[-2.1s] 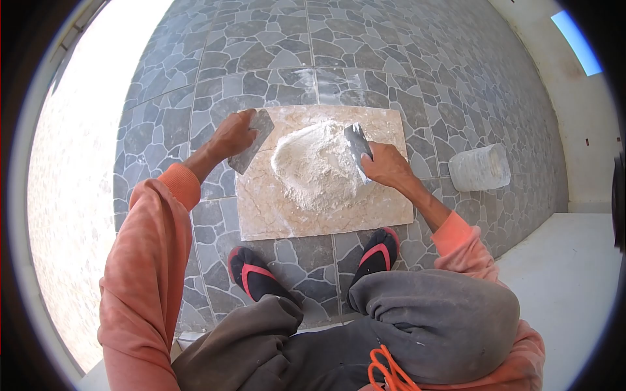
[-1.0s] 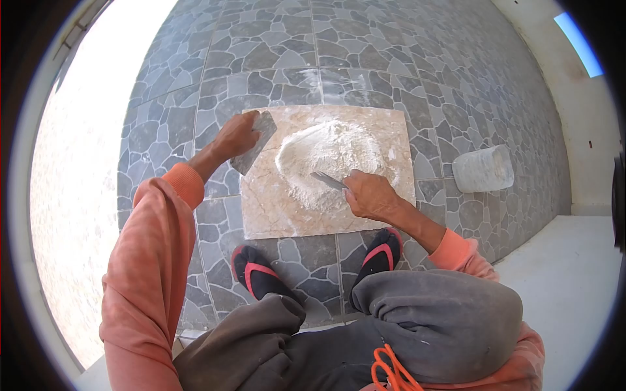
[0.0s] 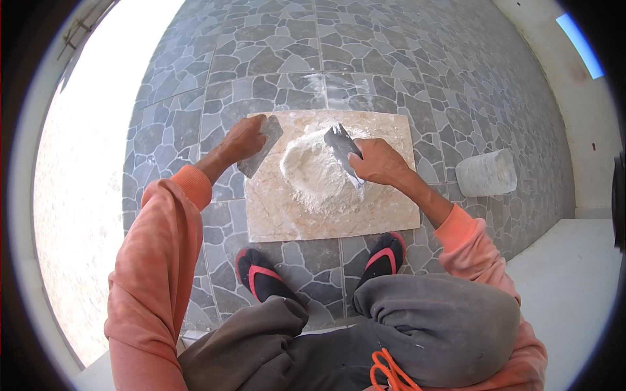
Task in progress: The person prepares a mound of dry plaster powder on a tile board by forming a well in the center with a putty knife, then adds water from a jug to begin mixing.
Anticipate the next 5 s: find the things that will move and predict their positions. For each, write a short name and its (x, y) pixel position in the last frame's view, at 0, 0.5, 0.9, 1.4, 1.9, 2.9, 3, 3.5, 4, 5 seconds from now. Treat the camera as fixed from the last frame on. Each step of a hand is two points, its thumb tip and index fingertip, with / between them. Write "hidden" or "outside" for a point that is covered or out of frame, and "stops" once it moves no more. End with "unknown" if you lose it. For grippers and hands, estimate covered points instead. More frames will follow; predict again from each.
dull gray metal scraper: (261, 147) (265, 147) (271, 148) (275, 148) (299, 148) (299, 147) (292, 147) (281, 150) (283, 156) (288, 159)
shiny plaster-smeared putty knife: (344, 152) (359, 146) (353, 160) (349, 167) (385, 161) (344, 189) (346, 175) (350, 150) (361, 184) (361, 172)
left hand: (263, 137)/(263, 125) (269, 137)/(268, 125) (275, 139)/(273, 126) (279, 137)/(277, 126) (303, 139)/(297, 125) (301, 136)/(294, 124) (295, 135)/(287, 123) (284, 138)/(278, 127) (286, 145)/(281, 135) (291, 148)/(287, 138)
right hand: (352, 156)/(360, 156) (368, 159)/(374, 157) (371, 178)/(371, 171) (369, 179)/(368, 173) (397, 173)/(394, 167) (360, 203)/(359, 195) (363, 191)/(362, 182) (363, 168)/(362, 163) (374, 195)/(362, 184) (378, 177)/(367, 169)

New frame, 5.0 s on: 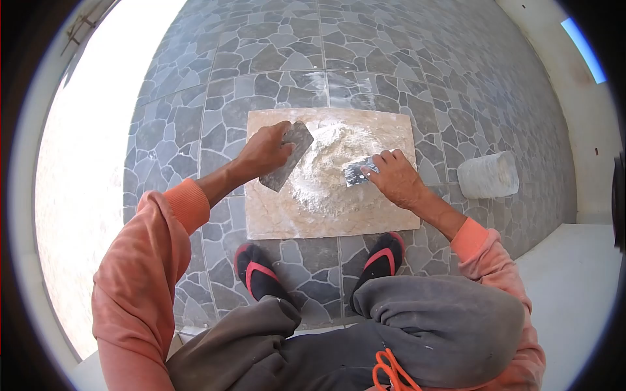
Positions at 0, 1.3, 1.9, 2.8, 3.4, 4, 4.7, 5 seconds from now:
dull gray metal scraper: (288, 156) (297, 157) (300, 158) (295, 154) (288, 154) (276, 152) (254, 150) (252, 151)
shiny plaster-smeared putty knife: (361, 171) (384, 173) (392, 155) (370, 152) (364, 142) (359, 127) (286, 161) (281, 170)
left hand: (290, 145)/(286, 135) (302, 146)/(298, 130) (305, 146)/(301, 131) (299, 144)/(294, 130) (291, 141)/(288, 128) (280, 139)/(277, 128) (254, 137)/(253, 127) (253, 137)/(250, 126)
right hand: (378, 176)/(367, 168) (398, 184)/(387, 173) (406, 163)/(397, 154) (385, 158)/(373, 151) (382, 142)/(373, 143) (374, 140)/(374, 138) (300, 183)/(302, 180) (289, 190)/(291, 189)

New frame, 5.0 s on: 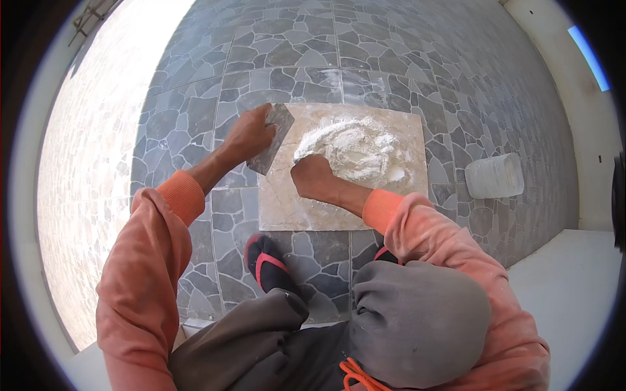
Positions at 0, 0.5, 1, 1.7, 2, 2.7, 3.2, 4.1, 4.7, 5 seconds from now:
dull gray metal scraper: (272, 140) (267, 135) (264, 129) (270, 131) (267, 135) (294, 137) (291, 135) (282, 136) (288, 138) (287, 139)
shiny plaster-smeared putty knife: (297, 161) (299, 141) (293, 154) hidden hidden (338, 200) (318, 198) (358, 190) (341, 200) (373, 197)
left hand: (274, 126)/(270, 116) (270, 121)/(265, 110) (265, 117)/(258, 106) (271, 118)/(269, 104) (267, 122)/(265, 109) (299, 124)/(294, 109) (295, 121)/(291, 101) (287, 125)/(284, 109) (294, 124)/(291, 109) (291, 126)/(291, 111)
right hand: (305, 181)/(306, 181) (306, 165)/(309, 162) (302, 173)/(302, 171) (326, 157)/(325, 155) (358, 126)/(357, 124) (343, 219)/(345, 206) (325, 217)/(327, 205) (363, 208)/(365, 199) (354, 217)/(352, 205) (379, 210)/(379, 201)

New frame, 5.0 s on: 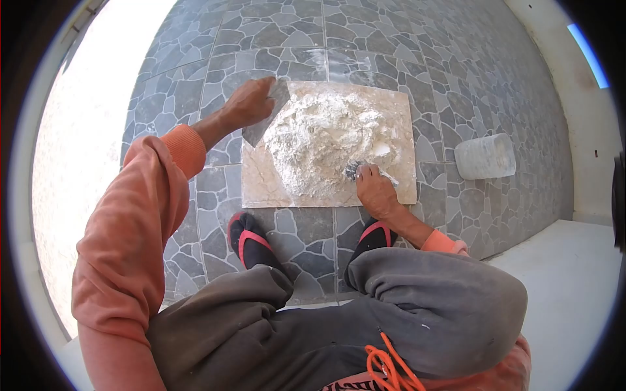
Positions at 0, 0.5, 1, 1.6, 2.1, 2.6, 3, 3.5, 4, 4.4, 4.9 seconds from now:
dull gray metal scraper: (267, 112) (268, 113) (272, 111) (274, 111) (270, 111) (268, 112) (264, 114) (267, 114) (277, 114) (365, 128) (366, 112)
shiny plaster-smeared putty knife: (356, 171) (371, 163) (382, 164) (376, 161) (369, 158) (341, 154) (353, 132) (339, 112) (363, 129) (363, 162) (402, 144)
left hand: (270, 99)/(271, 85) (274, 100)/(272, 84) (276, 97)/(276, 85) (278, 97)/(279, 80) (274, 98)/(273, 84) (271, 100)/(270, 87) (268, 101)/(268, 88) (271, 102)/(270, 90) (277, 99)/(276, 91) (365, 128)/(358, 116) (362, 115)/(360, 103)
right hand: (363, 185)/(363, 175) (379, 182)/(379, 173) (390, 182)/(390, 175) (390, 176)/(387, 169) (382, 165)/(379, 160) (348, 160)/(350, 157) (371, 136)/(367, 135) (356, 121)/(352, 117) (374, 134)/(369, 131) (368, 143)/(362, 146) (421, 141)/(418, 143)

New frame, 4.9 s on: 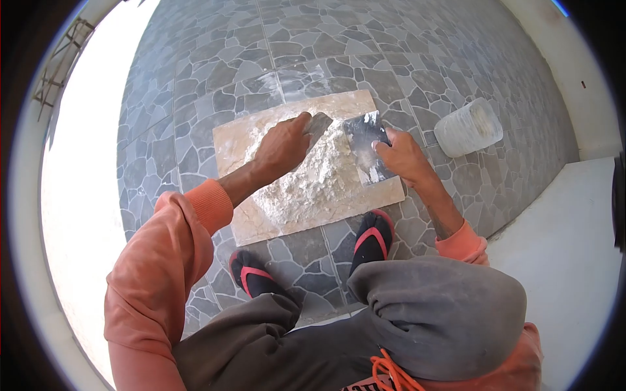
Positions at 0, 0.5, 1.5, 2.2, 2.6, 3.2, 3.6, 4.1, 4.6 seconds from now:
dull gray metal scraper: (313, 132) (308, 156) (238, 138) (214, 132) (191, 155) (204, 139) hidden hidden hidden
shiny plaster-smeared putty knife: (369, 147) (336, 161) (390, 172) (381, 191) stops
translucent plastic water jug: hidden hidden hidden (469, 129) (465, 130) (407, 156) (371, 170) stops
left hand: (309, 136)/(304, 124) (293, 163)/(298, 157) (236, 125)/(228, 117) (212, 121)/(207, 103) (181, 161)/(185, 144) (187, 148)/(196, 140) (188, 144)/(196, 137) stops
right hand: (376, 143)/(376, 146) (365, 166)/(355, 161) (395, 168)/(395, 169) (477, 143)/(485, 134) (470, 134)/(477, 133) (417, 158)/(437, 150) (369, 184)/(390, 162) (364, 185)/(380, 162) (365, 183)/(379, 161)

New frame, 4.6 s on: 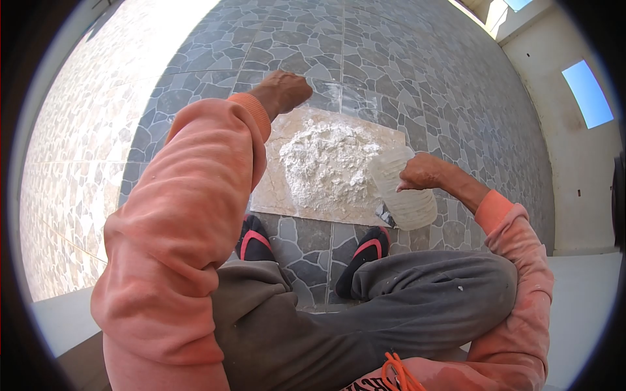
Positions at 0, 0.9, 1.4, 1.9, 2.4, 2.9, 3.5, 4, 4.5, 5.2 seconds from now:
translucent plastic water jug: (402, 188) (397, 184) (393, 175) (388, 169) (383, 168) (377, 169) (368, 173) (363, 177) (366, 183) (369, 190)
right hand: (400, 191)/(413, 180) (391, 181)/(405, 171) (385, 174)/(400, 162) (380, 168)/(395, 155) (373, 169)/(390, 154) (367, 172)/(382, 157) (359, 178)/(374, 163) (356, 188)/(369, 171) (360, 196)/(372, 179) (364, 201)/(376, 184)

